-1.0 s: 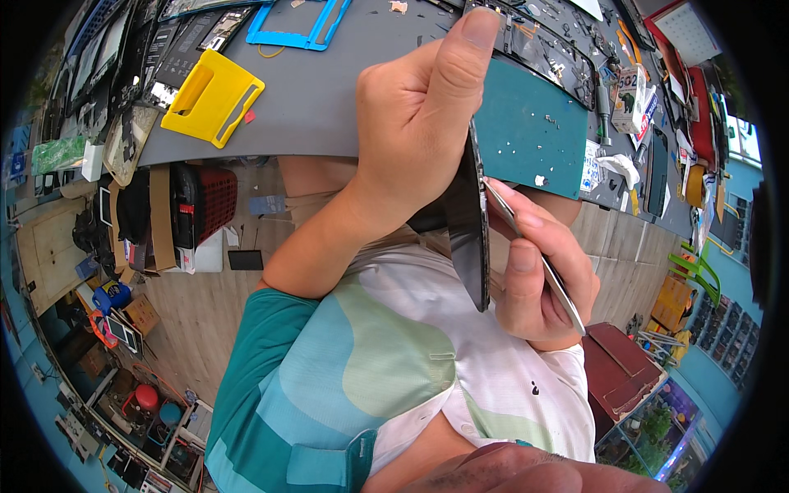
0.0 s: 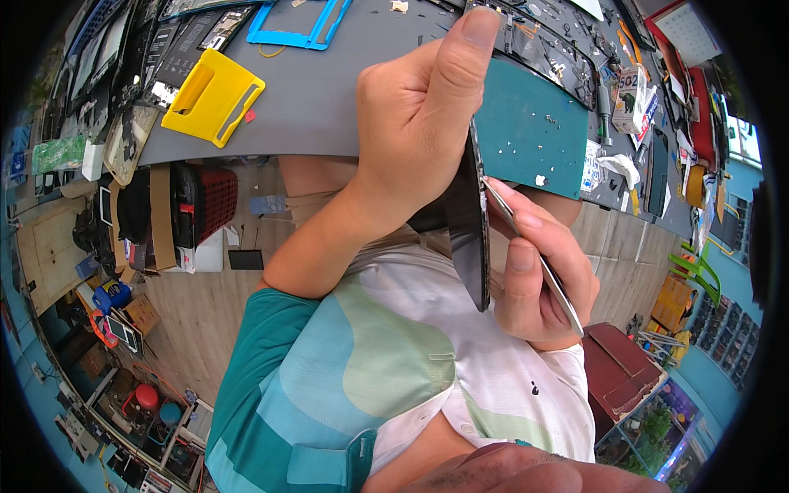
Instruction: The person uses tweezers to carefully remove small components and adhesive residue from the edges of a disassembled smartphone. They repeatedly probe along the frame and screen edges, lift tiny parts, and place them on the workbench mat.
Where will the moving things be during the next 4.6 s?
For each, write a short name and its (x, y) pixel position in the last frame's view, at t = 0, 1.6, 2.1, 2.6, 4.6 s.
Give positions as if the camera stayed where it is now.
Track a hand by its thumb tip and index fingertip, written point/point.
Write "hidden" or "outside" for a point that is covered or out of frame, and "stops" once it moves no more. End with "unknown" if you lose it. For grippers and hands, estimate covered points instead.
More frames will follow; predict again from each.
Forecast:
metal tweezers: (539, 254) (537, 255) (537, 256) (538, 256) (637, 242)
right hand: (499, 239)/(512, 207) (497, 239)/(510, 208) (498, 236)/(507, 211) (498, 235)/(509, 210) (612, 223)/(629, 194)

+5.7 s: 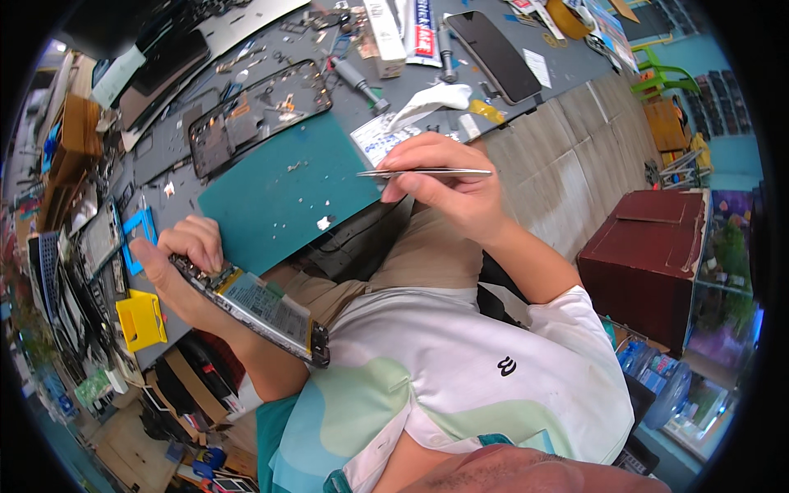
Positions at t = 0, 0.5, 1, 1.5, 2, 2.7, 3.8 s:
disassembled smartphone with black screen: (247, 304) (232, 291) (179, 262) (203, 232) (201, 227) (207, 224) (221, 225)
metal tweezers: (425, 173) (406, 249) (400, 249) (413, 247) (413, 240) (426, 232) (452, 209)
left hand: (133, 254)/(199, 266) (129, 236)/(189, 255) (118, 164)/(152, 214) (193, 125)/(187, 184) (193, 128)/(184, 177) (194, 132)/(192, 154) (148, 304)/(150, 302)
right hand: (410, 179)/(392, 168) (385, 258)/(383, 243) (379, 255)/(375, 243) (395, 255)/(393, 242) (397, 248)/(394, 236) (408, 238)/(405, 227) (427, 217)/(420, 207)

